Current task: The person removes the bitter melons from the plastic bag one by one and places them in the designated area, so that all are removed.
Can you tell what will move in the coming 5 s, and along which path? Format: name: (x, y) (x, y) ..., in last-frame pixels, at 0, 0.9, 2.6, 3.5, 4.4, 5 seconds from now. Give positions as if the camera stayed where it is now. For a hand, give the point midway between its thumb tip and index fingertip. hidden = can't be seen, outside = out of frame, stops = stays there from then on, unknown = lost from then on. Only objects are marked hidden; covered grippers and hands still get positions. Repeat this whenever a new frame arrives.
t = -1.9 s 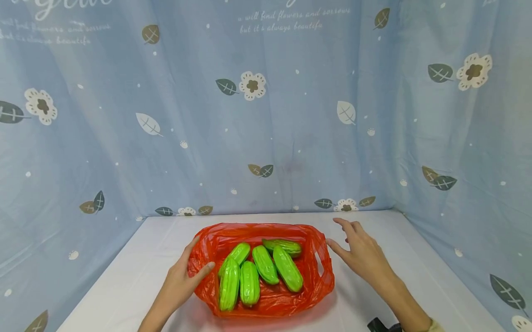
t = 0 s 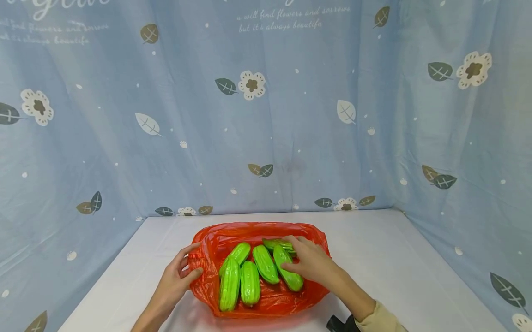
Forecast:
green bitter melon: (287, 269) (287, 269) (290, 264) (303, 251) (329, 237) (340, 235)
right hand: (280, 256) (276, 262) (280, 257) (296, 244) (322, 228) (335, 226)

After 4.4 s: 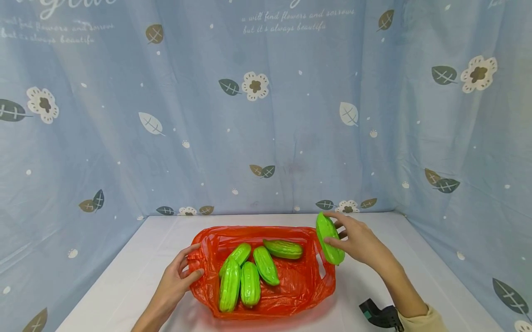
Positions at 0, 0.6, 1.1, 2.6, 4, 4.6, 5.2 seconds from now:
green bitter melon: (330, 239) (341, 237) (342, 239) stops
right hand: (324, 231) (337, 228) (338, 230) (334, 235) (340, 233) (337, 228) (331, 223)

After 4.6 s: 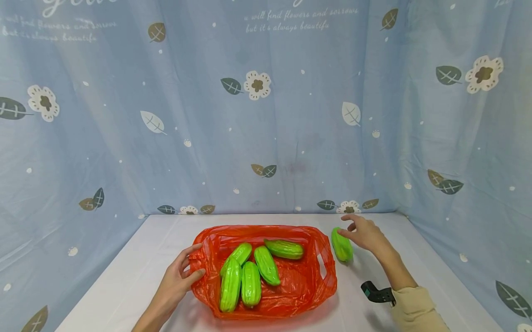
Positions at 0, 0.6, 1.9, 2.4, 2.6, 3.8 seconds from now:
right hand: (339, 228) (332, 223) (301, 237) (291, 241) (284, 245) (263, 255)

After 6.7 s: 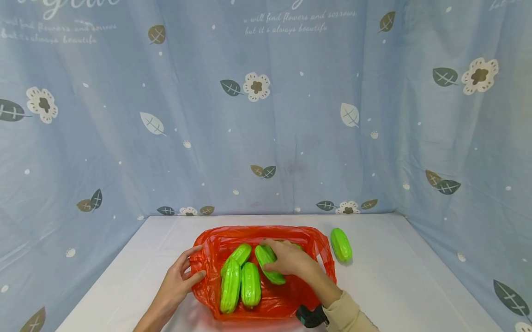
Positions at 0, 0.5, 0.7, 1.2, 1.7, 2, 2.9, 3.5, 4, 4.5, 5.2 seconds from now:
green bitter melon: (269, 265) (276, 261) (280, 260) (291, 257) (302, 255) (307, 253) (331, 245) (346, 244) (355, 242) (358, 242) (359, 245)
right hand: (259, 260) (265, 256) (270, 255) (281, 251) (291, 248) (296, 245) (322, 239) (338, 236) (348, 237) (353, 236) (354, 239)

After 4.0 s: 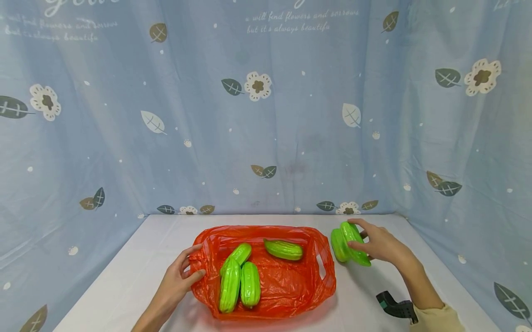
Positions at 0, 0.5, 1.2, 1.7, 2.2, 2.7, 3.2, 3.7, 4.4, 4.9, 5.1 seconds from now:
right hand: (348, 237) (353, 237) (355, 240) (355, 241) (356, 241) (357, 239) (356, 234) (349, 228) (331, 226) (316, 226) (311, 228)

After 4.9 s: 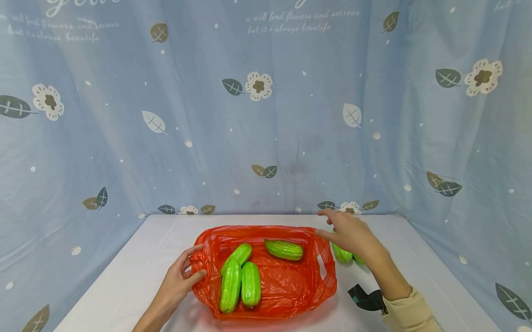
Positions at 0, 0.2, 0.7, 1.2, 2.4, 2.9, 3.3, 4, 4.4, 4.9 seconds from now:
right hand: (317, 226) (311, 228) (296, 234) (281, 242) (268, 252) (271, 252) (272, 254) stops

